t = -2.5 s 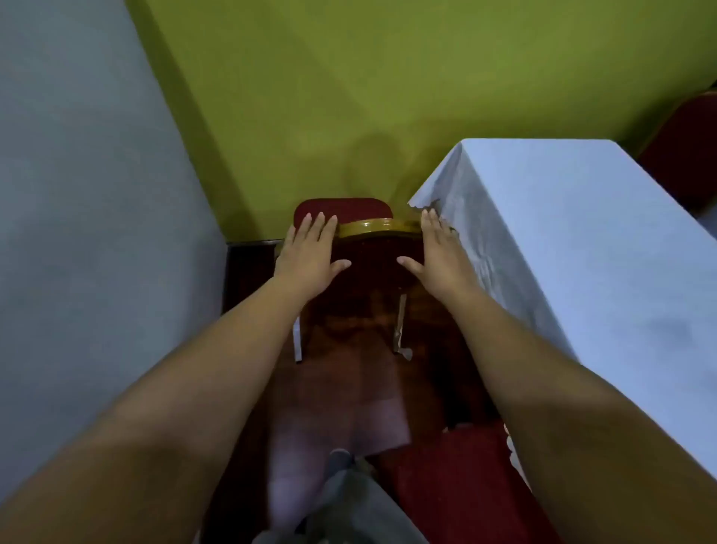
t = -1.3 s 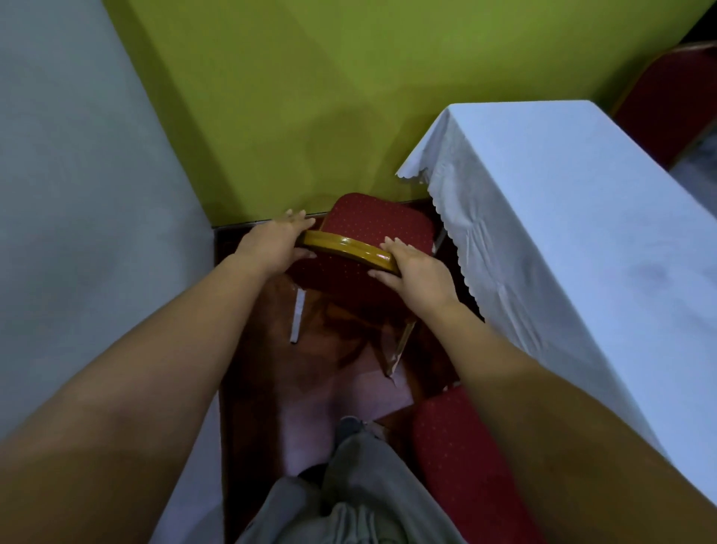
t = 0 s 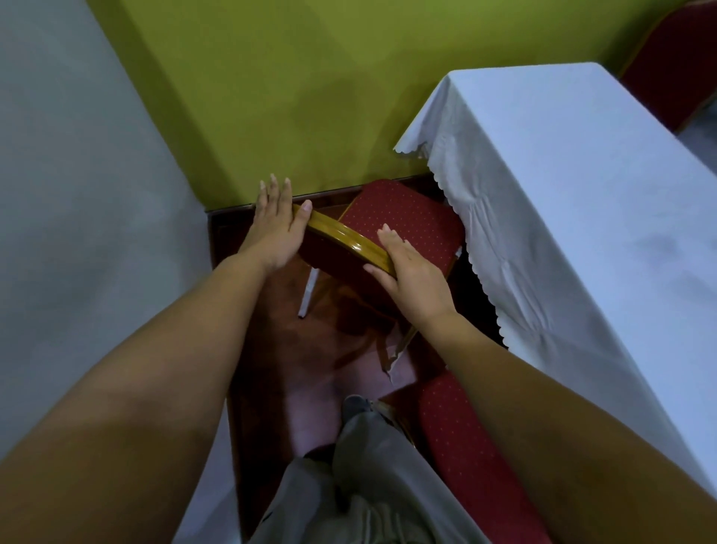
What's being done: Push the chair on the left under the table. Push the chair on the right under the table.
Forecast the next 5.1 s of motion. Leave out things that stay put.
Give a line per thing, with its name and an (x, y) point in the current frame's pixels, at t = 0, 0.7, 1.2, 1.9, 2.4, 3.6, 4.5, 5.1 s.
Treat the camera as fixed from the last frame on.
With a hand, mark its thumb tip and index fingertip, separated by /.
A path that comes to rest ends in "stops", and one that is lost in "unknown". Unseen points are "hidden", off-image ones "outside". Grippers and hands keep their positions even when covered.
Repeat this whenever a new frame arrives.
red padded chair with gold frame: (367, 249) (399, 217) (410, 210) (390, 217) (399, 206) (430, 165) (502, 294) (502, 294)
left hand: (309, 203)/(285, 179) (373, 157)/(357, 140) (389, 147)/(384, 128) (357, 127)/(377, 114) (381, 110)/(398, 95) (431, 68)/(432, 65) (448, 130)/(462, 108) (518, 308)/(543, 285)
right hand: (367, 266)/(381, 227) (417, 216)/(440, 187) (422, 208)/(449, 186) (374, 204)/(411, 192) (392, 179)/(433, 172) (438, 126)/(473, 120) (449, 183)/(488, 172) (530, 373)/(585, 382)

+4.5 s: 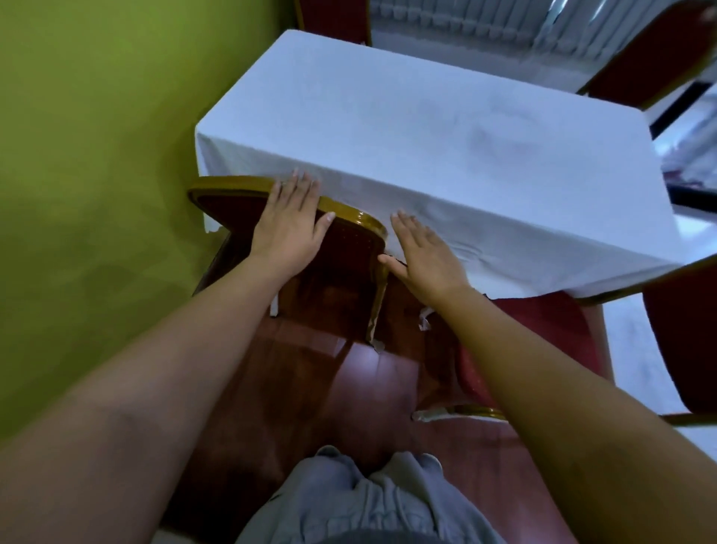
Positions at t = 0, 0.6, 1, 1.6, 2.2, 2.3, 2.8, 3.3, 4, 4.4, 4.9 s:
red padded chair with gold frame: (560, 342) (560, 342) (560, 342) (560, 342) (560, 342) outside outside outside outside outside outside
left hand: (330, 211)/(312, 178) (544, 297)/(528, 260) (685, 339)/(658, 301) outside outside outside outside outside outside outside outside
right hand: (382, 254)/(395, 213) (601, 332)/(619, 296) outside outside outside outside outside outside outside outside outside

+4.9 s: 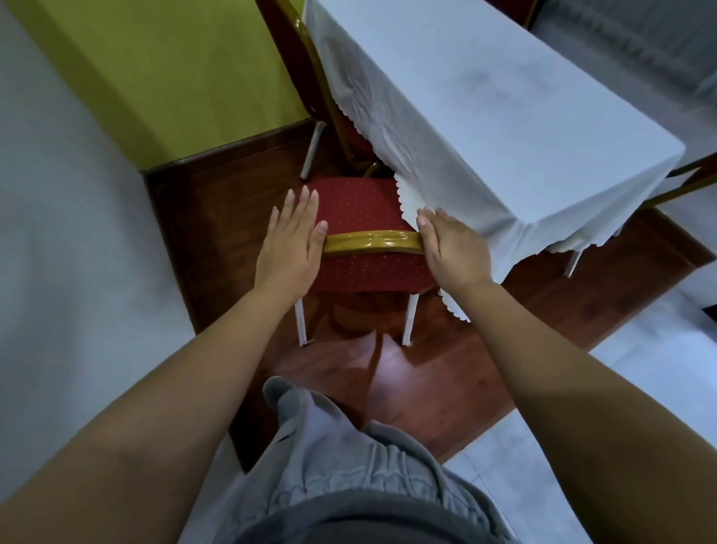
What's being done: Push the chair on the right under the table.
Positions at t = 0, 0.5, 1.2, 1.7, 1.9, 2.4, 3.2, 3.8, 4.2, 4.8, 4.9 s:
red padded chair with gold frame: (361, 247) (344, 251) (346, 255) (361, 259) (358, 259) (356, 264) (370, 224) (370, 209) (376, 191) (376, 178) (375, 176)
left hand: (322, 220)/(312, 191) (271, 218)/(260, 192) (261, 211)/(258, 184) (281, 211)/(277, 183) (275, 215)/(271, 185) (263, 210)/(266, 182) (292, 124)/(298, 105) (312, 101)/(313, 81) (323, 77)/(325, 59) (327, 61)/(327, 44) (330, 60)/(330, 45)
right hand: (423, 218)/(420, 211) (372, 270)/(378, 220) (352, 281)/(367, 247) (370, 271)/(384, 238) (360, 277)/(377, 246) (342, 296)/(364, 260) (340, 193)/(370, 169) (343, 147)/(380, 134) (347, 119)/(387, 105) (349, 101)/(387, 90) (354, 102)/(387, 91)

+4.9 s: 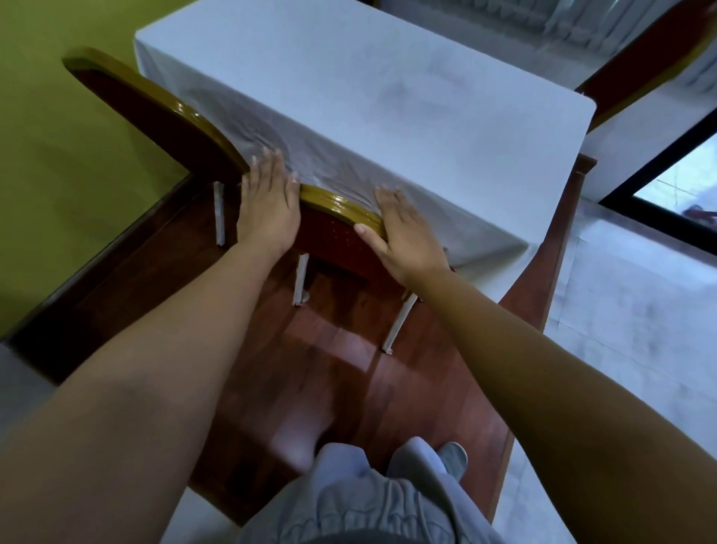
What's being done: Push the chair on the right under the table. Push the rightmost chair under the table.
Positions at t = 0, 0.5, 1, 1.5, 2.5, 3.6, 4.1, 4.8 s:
red padded chair with gold frame: (636, 70) (636, 70) (636, 70) (636, 70) (636, 70) (679, 37) (664, 34) (622, 16)
left hand: (292, 175)/(274, 149) (427, 210)/(407, 177) (589, 222)/(566, 195) (644, 160)/(624, 138) (684, 56)/(668, 37) outside outside/(706, 19) (674, 20)/outside
right hand: (360, 224)/(380, 187) (491, 245)/(502, 218) (635, 247)/(644, 224) (699, 182)/(709, 168) (714, 28)/outside outside outside outside

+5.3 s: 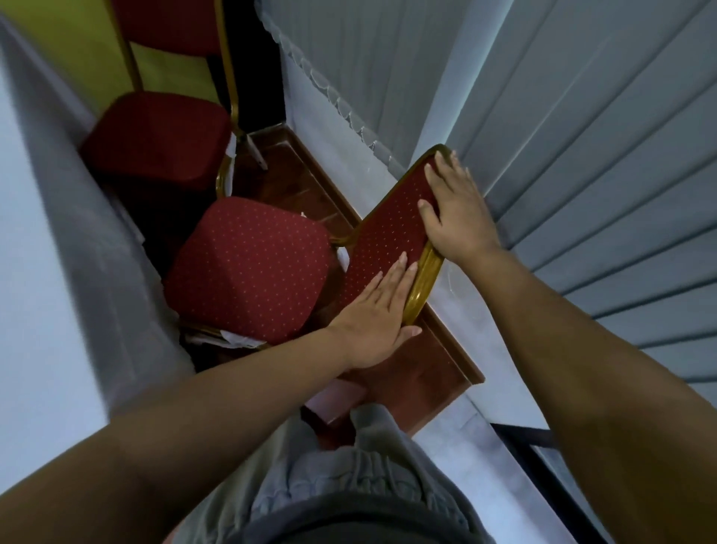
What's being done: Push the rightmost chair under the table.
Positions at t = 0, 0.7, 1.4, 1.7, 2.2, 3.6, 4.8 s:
red padded chair with gold frame: (325, 264) (322, 261) (270, 233) (279, 231) (292, 237) (216, 233) (178, 243)
left hand: (420, 321)/(407, 263) (435, 289)/(415, 237) (361, 244)/(337, 194) (380, 232)/(351, 184) (415, 213)/(382, 173) (305, 169)/(254, 141) (237, 159)/(192, 143)
right hand: (420, 197)/(431, 160) (412, 168)/(414, 136) (324, 119)/(321, 93) (336, 113)/(329, 91) (353, 105)/(341, 86) (213, 76)/(195, 65) (145, 94)/(122, 74)

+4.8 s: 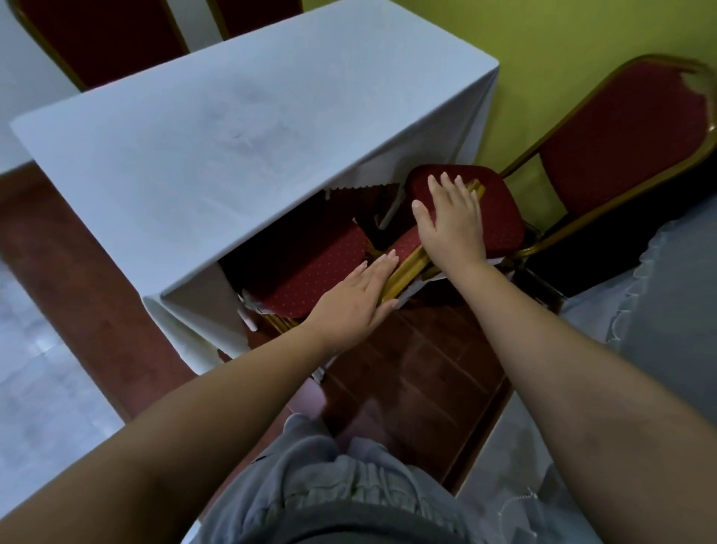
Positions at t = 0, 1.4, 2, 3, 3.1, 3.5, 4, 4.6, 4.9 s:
red padded chair with gold frame: (347, 267) (311, 267) stops
red padded chair with gold frame: (543, 185) (543, 185) (543, 185) (543, 185) (543, 185) (543, 185) (538, 181) (535, 182) (526, 184)
left hand: (399, 297)/(395, 252) (467, 259)/(455, 214) (526, 236)/(523, 204) (589, 139)/(576, 114) (602, 136)/(588, 112) (650, 135)/(630, 113) outside/(680, 115) (712, 153)/(676, 115) (700, 156)/(670, 116)
right hand: (419, 200)/(434, 176) (493, 244)/(504, 213) (581, 241)/(599, 217) (662, 113)/(683, 93) (676, 101)/(696, 80) (692, 77)/(709, 54) (694, 65)/(698, 49) (691, 70)/(690, 52) (681, 75)/(675, 62)

